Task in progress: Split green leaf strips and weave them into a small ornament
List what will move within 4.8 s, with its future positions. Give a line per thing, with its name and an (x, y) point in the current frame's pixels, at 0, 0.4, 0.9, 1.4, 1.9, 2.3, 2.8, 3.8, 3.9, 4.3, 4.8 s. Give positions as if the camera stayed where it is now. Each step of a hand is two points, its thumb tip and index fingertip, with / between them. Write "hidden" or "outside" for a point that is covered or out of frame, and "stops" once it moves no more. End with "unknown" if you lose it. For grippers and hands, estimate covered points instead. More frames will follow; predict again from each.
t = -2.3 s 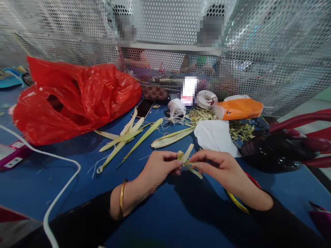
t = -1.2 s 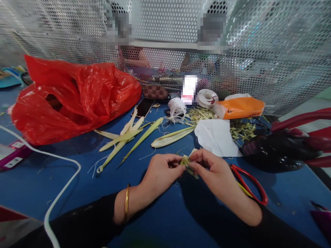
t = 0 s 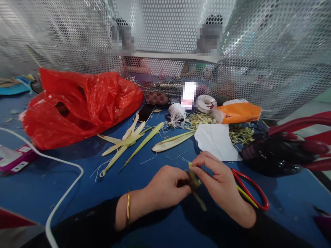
woven green leaf-strip ornament: (193, 179) (197, 186) (188, 172) (188, 171) (182, 161) (179, 158) (182, 159) (184, 160) (184, 161) (186, 163) (186, 171)
left hand: (188, 190)/(188, 196) (205, 197)/(197, 198) (197, 175)/(192, 179) (194, 171)/(191, 173) (189, 161)/(186, 169) (184, 159)/(184, 163) (190, 166)/(187, 164) (188, 164)/(184, 160) (188, 163)/(183, 159) (185, 157)/(188, 163) (194, 169)/(192, 177)
right hand: (194, 165)/(195, 172) (191, 164)/(193, 172) (190, 160)/(194, 168) (195, 157)/(194, 161) (179, 173)/(181, 184) (180, 171)/(179, 176) (185, 173)/(190, 186) (182, 175)/(187, 192) (182, 176)/(189, 193) (195, 157)/(195, 159) (190, 162)/(192, 167)

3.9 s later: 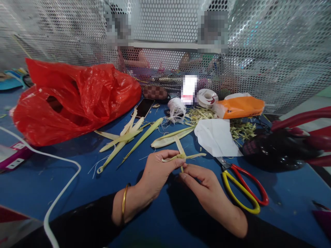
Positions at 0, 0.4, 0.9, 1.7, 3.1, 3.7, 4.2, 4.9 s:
woven green leaf-strip ornament: (183, 157) (185, 159) (185, 167) (188, 171) (185, 162) (184, 161) (181, 158) (182, 161)
left hand: (187, 159)/(183, 155) (184, 153)/(187, 159) (193, 166)/(191, 173) (196, 173)/(193, 179) (191, 165)/(192, 161) (190, 162)/(190, 160) (191, 162)/(188, 160) (187, 164)/(186, 162)
right hand: (181, 172)/(187, 189) (194, 153)/(194, 155) (189, 158)/(191, 163) (190, 158)/(191, 165) (190, 199)/(177, 190) (190, 199)/(175, 191) (188, 163)/(189, 173) (193, 165)/(196, 177)

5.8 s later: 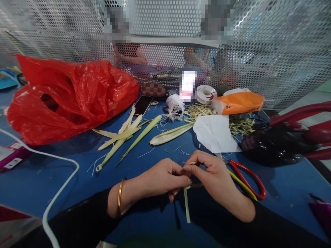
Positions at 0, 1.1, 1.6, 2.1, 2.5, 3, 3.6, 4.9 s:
woven green leaf-strip ornament: (187, 180) (184, 163) (188, 170) (184, 157) (183, 156) (179, 149) (183, 157) (181, 160)
left hand: (196, 181)/(182, 191) (187, 154)/(188, 172) (193, 170)/(195, 178) (190, 161)/(191, 156) (190, 160)/(188, 156) (186, 153)/(183, 148) (187, 161)/(184, 155) (188, 164)/(183, 162)
right hand: (186, 165)/(190, 172) (189, 152)/(190, 158) (189, 157)/(195, 168) (197, 146)/(195, 147) (191, 153)/(193, 160) (183, 160)/(185, 173) (179, 171)/(184, 180) (189, 157)/(194, 169)

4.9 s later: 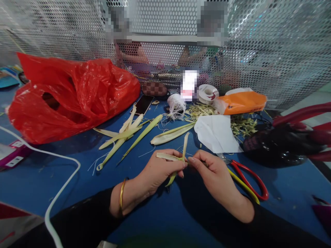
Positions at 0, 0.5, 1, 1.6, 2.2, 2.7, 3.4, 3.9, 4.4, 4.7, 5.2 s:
woven green leaf-strip ornament: (183, 160) (183, 158) (186, 161) (186, 156) (186, 158) (190, 158) (186, 153) (189, 154) (184, 157) (188, 158) (184, 157)
left hand: (190, 164)/(184, 162) (189, 159)/(188, 162) (189, 155)/(191, 163) (191, 162)/(194, 157) (192, 164)/(189, 157) (190, 160)/(192, 159) (189, 156)/(186, 158) (191, 159)/(193, 162) (188, 158)/(184, 160) (192, 163)/(189, 157) (191, 161)/(186, 159)
right hand: (190, 157)/(196, 169) (196, 149)/(195, 160) (201, 146)/(204, 140) (195, 173)/(183, 170) (195, 179)/(182, 173) (197, 164)/(191, 168) (200, 147)/(199, 148) (184, 163)/(187, 174) (183, 167)/(184, 179) (187, 164)/(190, 176) (186, 168)/(187, 178)

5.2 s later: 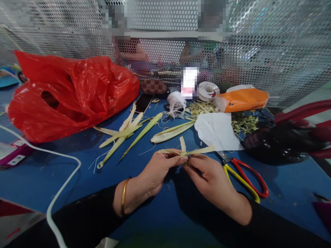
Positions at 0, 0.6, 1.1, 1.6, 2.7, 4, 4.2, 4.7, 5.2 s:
woven green leaf-strip ornament: (184, 154) (185, 154) (184, 153) (182, 152) (191, 165) (188, 162) (188, 161) (187, 162) (188, 155)
left hand: (191, 159)/(186, 157) (193, 161)/(188, 156) (193, 161)/(187, 154) (191, 158)/(186, 154) (195, 174)/(194, 170) (197, 173)/(187, 167) (199, 174)/(186, 167) (184, 170)/(187, 165) (192, 164)/(191, 161)
right hand: (186, 165)/(187, 175) (185, 162)/(190, 175) (184, 164)/(182, 172) (186, 161)/(185, 163) (190, 156)/(193, 160) (194, 152)/(199, 162) (193, 151)/(197, 159) (190, 173)/(180, 172) (192, 170)/(186, 166)

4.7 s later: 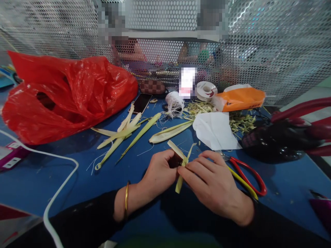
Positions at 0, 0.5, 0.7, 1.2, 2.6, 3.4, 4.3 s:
woven green leaf-strip ornament: (185, 162) (186, 155) (187, 155) (186, 154) (183, 152) (183, 157) (186, 161)
left hand: (183, 171)/(185, 165) (190, 164)/(190, 161) (189, 159)/(185, 154) (191, 159)/(184, 155) (184, 149)/(186, 150) (188, 155)/(187, 158) (189, 157)/(189, 165)
right hand: (188, 174)/(179, 172) (191, 170)/(184, 166) (189, 168)/(190, 163) (193, 158)/(190, 161) (186, 167)/(185, 168) (190, 160)/(190, 169) (189, 151)/(192, 161)

